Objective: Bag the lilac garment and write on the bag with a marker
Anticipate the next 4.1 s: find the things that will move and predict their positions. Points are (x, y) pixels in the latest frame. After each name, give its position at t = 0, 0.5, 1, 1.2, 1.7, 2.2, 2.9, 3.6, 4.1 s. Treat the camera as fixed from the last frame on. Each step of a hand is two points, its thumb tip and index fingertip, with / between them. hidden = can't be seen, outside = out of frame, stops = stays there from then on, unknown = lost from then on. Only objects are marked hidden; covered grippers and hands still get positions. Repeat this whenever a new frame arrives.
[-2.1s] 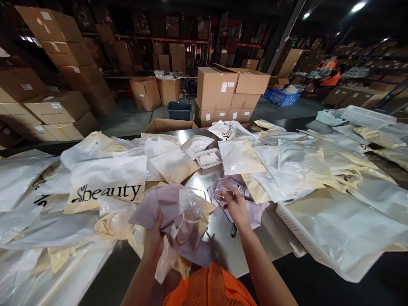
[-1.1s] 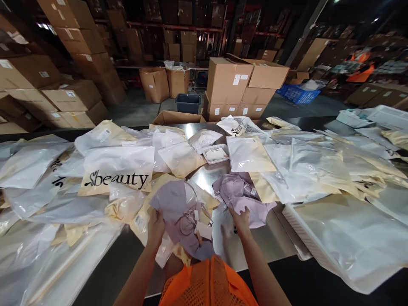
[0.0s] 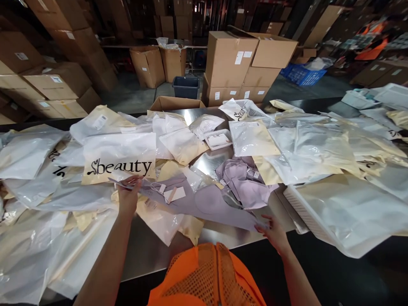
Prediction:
lilac bra with tags: (198, 202) (188, 204) (200, 203) (200, 204) (200, 203) (200, 202) (191, 204) (184, 200) (186, 204)
left hand: (138, 179)/(129, 181) (128, 203)/(136, 210) (170, 218)/(178, 207) (169, 218)/(175, 210) (170, 216)/(175, 210) (169, 217)/(175, 210) (133, 206)/(132, 200) (164, 214)/(163, 208) (173, 223)/(173, 220)
right hand: (256, 223)/(261, 216) (211, 208)/(212, 196) (180, 225)/(175, 215) (189, 218)/(184, 202) (187, 208)/(186, 196) (188, 208)/(186, 195) (244, 222)/(244, 226) (193, 207)/(200, 185) (192, 208)/(195, 199)

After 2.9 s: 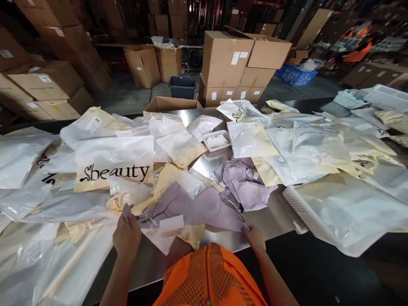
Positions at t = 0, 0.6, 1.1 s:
lilac bra with tags: (191, 208) (183, 204) (185, 208)
left hand: (130, 214)/(129, 206) (163, 221)/(162, 213) (172, 229)/(172, 226)
right hand: (244, 225)/(245, 228) (192, 212)/(199, 188) (191, 212)/(194, 202)

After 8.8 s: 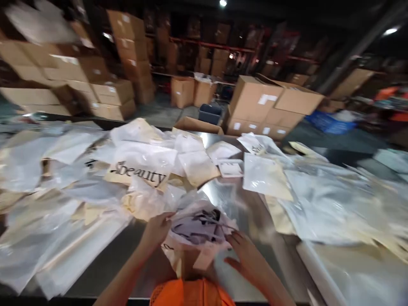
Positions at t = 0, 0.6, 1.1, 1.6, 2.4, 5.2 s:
lilac bra with tags: (198, 228) (193, 238) (191, 232) (196, 230) (196, 233) hidden
translucent white and cream plastic bag: (196, 238) (193, 244) (192, 240) (197, 246) (196, 238) (178, 252)
left hand: (167, 222)/(175, 216) (165, 230)/(173, 225) (161, 233)/(168, 234) (165, 232)/(163, 236) (170, 246)/(175, 244) (197, 244)/(199, 238)
right hand: (230, 261)/(224, 242) (213, 241)/(205, 235) (227, 234)/(221, 225) (231, 237)/(240, 239) (190, 249)/(191, 248) unknown

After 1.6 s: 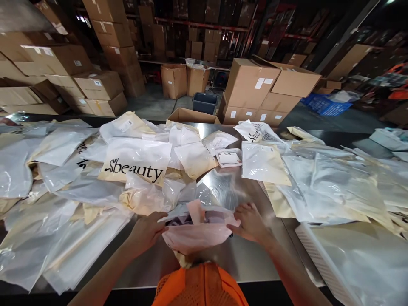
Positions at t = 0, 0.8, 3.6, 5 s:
translucent white and cream plastic bag: (196, 234) (195, 227) (178, 242) (183, 239)
left hand: (164, 225)/(162, 228) (169, 237)/(175, 235) (196, 233)/(198, 227) (192, 243)/(197, 234)
right hand: (229, 223)/(238, 223) (191, 237)/(192, 236) unknown

